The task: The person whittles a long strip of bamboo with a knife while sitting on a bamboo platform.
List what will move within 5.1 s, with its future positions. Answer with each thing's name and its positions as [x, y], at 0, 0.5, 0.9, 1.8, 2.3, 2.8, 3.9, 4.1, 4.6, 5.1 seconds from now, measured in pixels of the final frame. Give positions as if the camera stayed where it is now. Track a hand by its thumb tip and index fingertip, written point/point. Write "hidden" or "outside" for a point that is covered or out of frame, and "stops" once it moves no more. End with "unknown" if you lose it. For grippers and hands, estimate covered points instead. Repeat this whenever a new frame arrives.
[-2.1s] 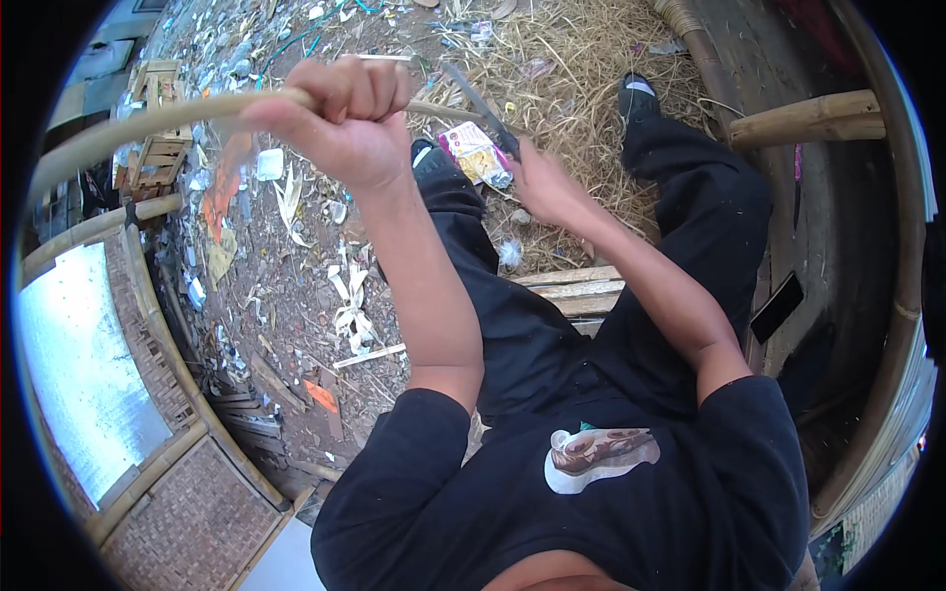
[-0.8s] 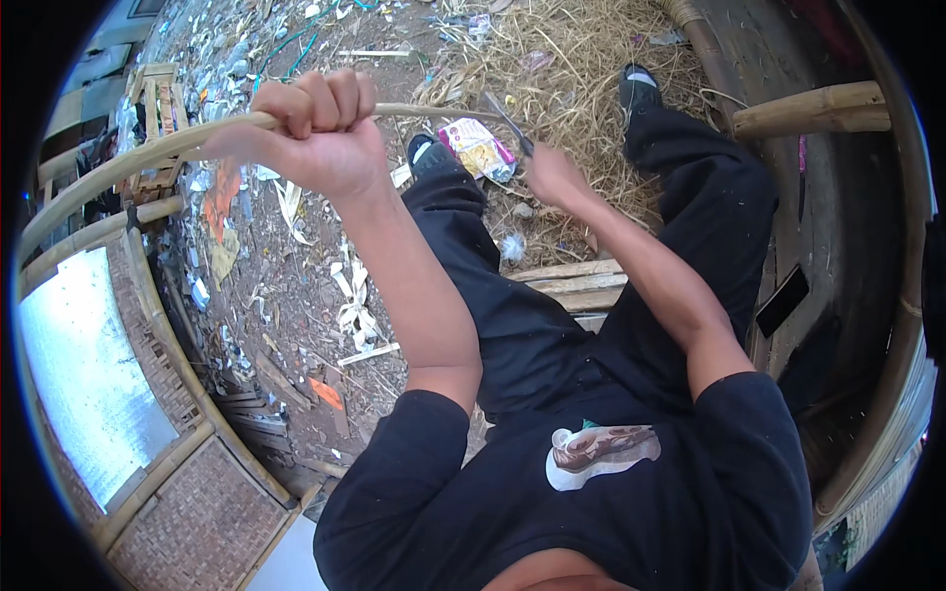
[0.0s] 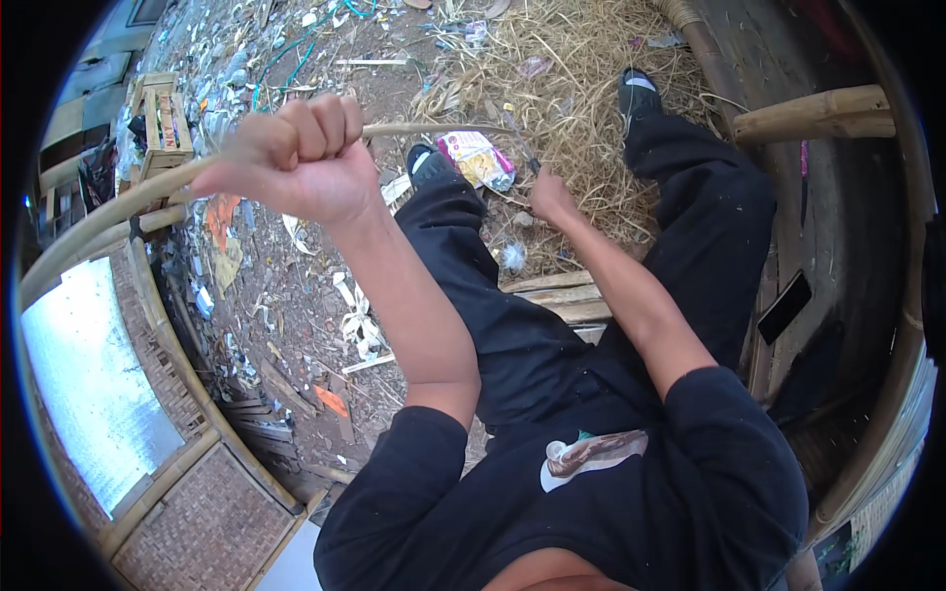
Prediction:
long bamboo strip: [222, 158] [355, 129] [335, 132] [325, 141] [220, 157] [209, 168] [241, 137] [246, 122] [239, 139] [230, 146]
black-handled knife: [528, 154] [538, 174] [535, 169] [514, 117] [628, 37] [577, 49] [454, 81] [477, 138] [502, 72] [489, 82]
left hand: [183, 205]/[281, 156] [176, 217]/[267, 167] [170, 219]/[250, 170] [170, 225]/[247, 176] [194, 204]/[290, 155] [217, 207]/[318, 157] [247, 191]/[346, 151] [245, 181]/[347, 142] [242, 187]/[342, 149] [235, 194]/[334, 152]
right hand: [534, 173]/[543, 169] [540, 194]/[546, 189] [533, 199]/[540, 200] [513, 148]/[520, 154] [547, 126]/[534, 103] [496, 135]/[516, 131] [487, 156]/[504, 151] [495, 176]/[512, 164] [496, 145]/[510, 141] [507, 148]/[523, 153]

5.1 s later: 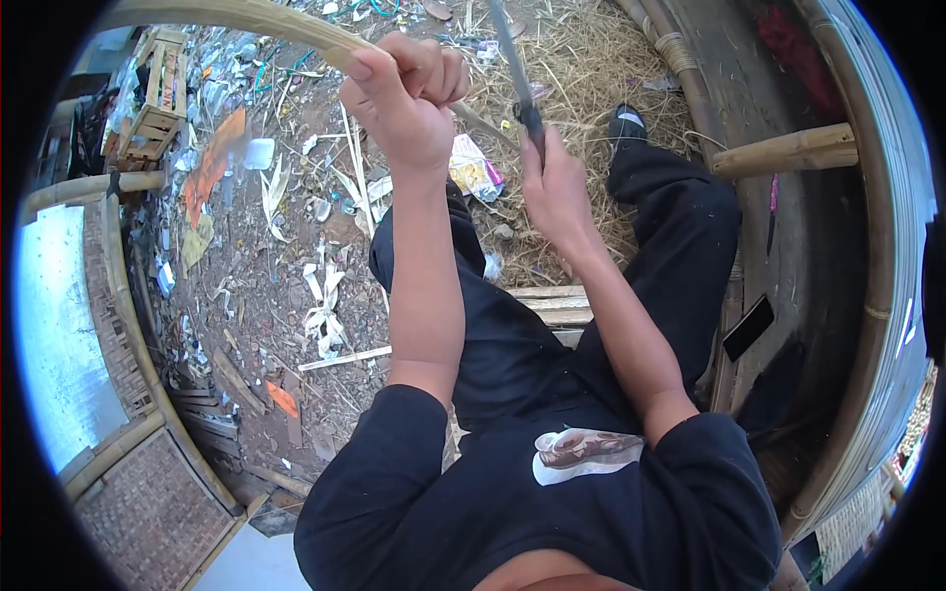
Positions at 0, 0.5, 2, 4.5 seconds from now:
long bamboo strip: [328, 40] [315, 44] [408, 12] [506, 19]
black-handled knife: [520, 86] [522, 156] [495, 51] outside
left hand: [332, 73]/[407, 90] [306, 61]/[392, 76] [413, 23]/[478, 16] [484, 88]/[467, 86]
right hand: [525, 146]/[536, 155] [527, 188]/[533, 192] [486, 116]/[507, 88] [499, 36]/[505, 29]

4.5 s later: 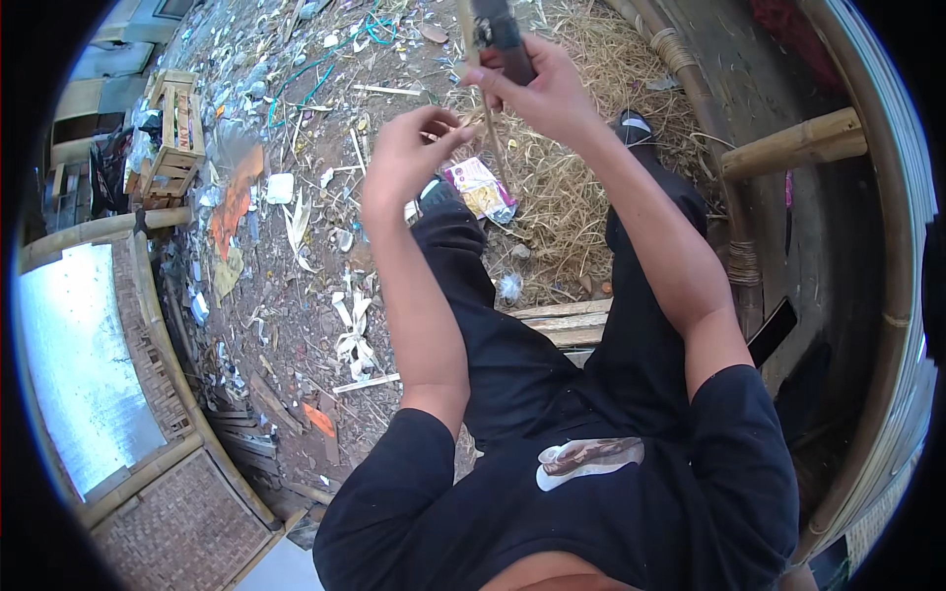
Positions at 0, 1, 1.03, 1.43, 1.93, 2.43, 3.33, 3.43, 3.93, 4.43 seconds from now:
long bamboo strip: [473, 56] [215, 475] [223, 495] [276, 568] [320, 580] [282, 497] [294, 457] [290, 451] [321, 501] hidden
black-handled knife: [497, 27] [509, 62] [510, 64] [538, 107] [560, 111] [510, 151] [516, 151] [587, 138] [590, 161] [510, 192]
right hand: [466, 76]/[475, 65] [511, 112]/[513, 122] [522, 110]/[521, 122] [548, 150]/[546, 167] [563, 148]/[562, 161] [534, 207]/[537, 205] [526, 210]/[535, 206] [556, 192]/[559, 181] [530, 207]/[538, 199] [518, 220]/[526, 222]

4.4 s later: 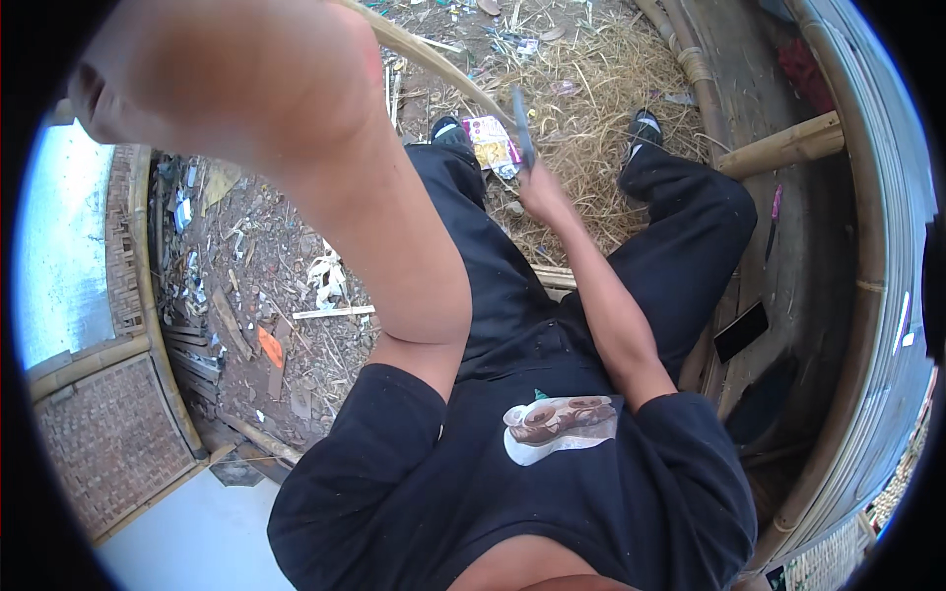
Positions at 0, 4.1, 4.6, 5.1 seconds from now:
long bamboo strip: hidden [409, 10] [417, 3] outside
black-handled knife: [523, 133] [609, 56] [628, 81] [522, 113]
right hand: [524, 158]/[531, 164] [554, 104]/[547, 118] [563, 114]/[565, 114] [518, 145]/[530, 148]

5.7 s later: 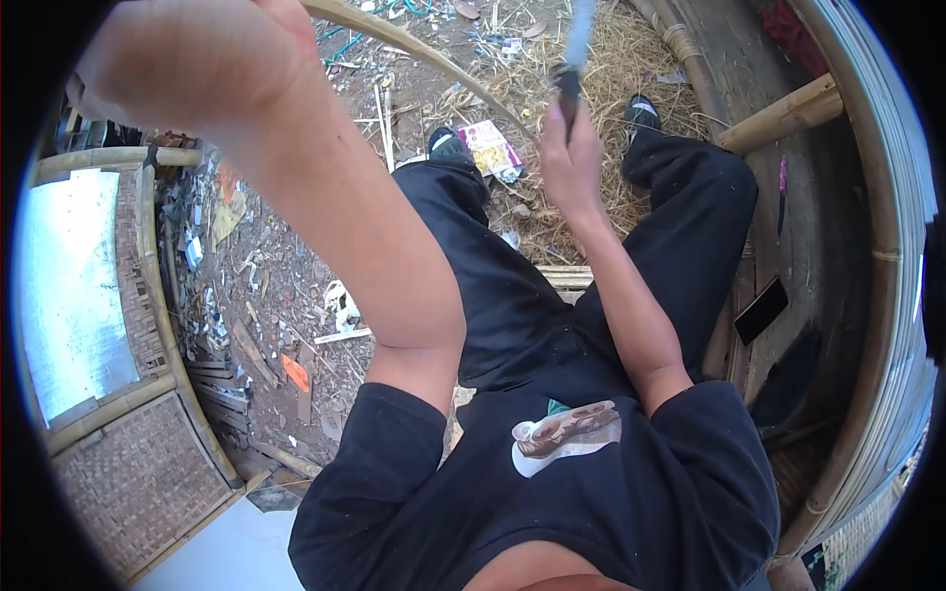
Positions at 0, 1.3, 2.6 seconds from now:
long bamboo strip: [362, 22] [343, 16] [356, 29]
black-handled knife: [573, 62] [519, 129] [570, 65]
right hand: [544, 117]/[545, 124] [526, 168]/[537, 171] [536, 103]/[544, 103]

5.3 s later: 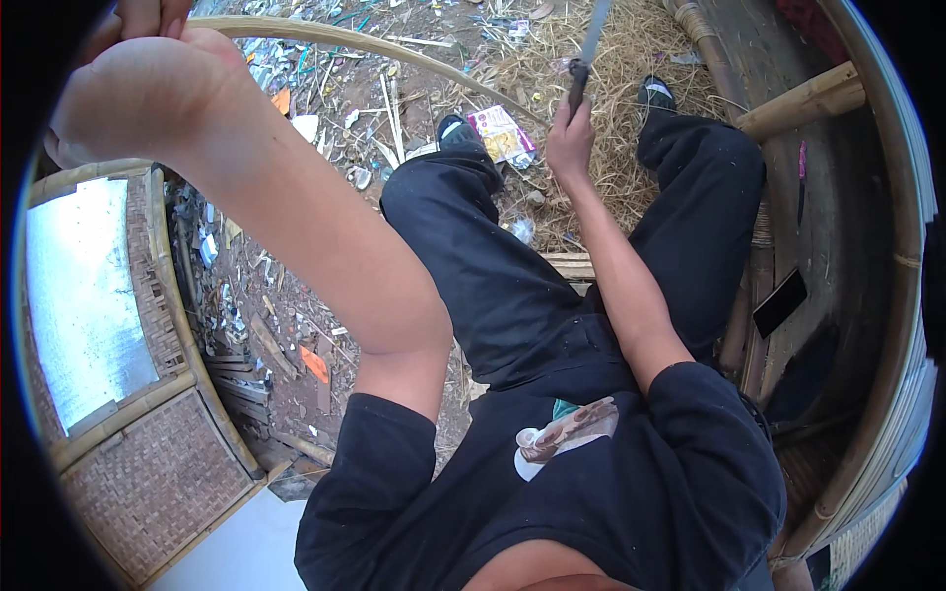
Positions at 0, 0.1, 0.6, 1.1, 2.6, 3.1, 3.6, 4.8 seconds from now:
long bamboo strip: hidden [310, 31] [309, 30] [312, 35] [336, 13] [345, 5] outside [428, 32]
black-handled knife: [585, 59] [601, 75] [591, 82] [559, 98] [554, 144] [563, 145] [566, 180] [546, 4]
right hand: [559, 107]/[566, 108] [561, 113]/[567, 112] [549, 129]/[555, 129] [542, 147]/[551, 141] [549, 177]/[561, 160] [552, 166]/[559, 161] [546, 190]/[548, 176] [511, 74]/[526, 61]

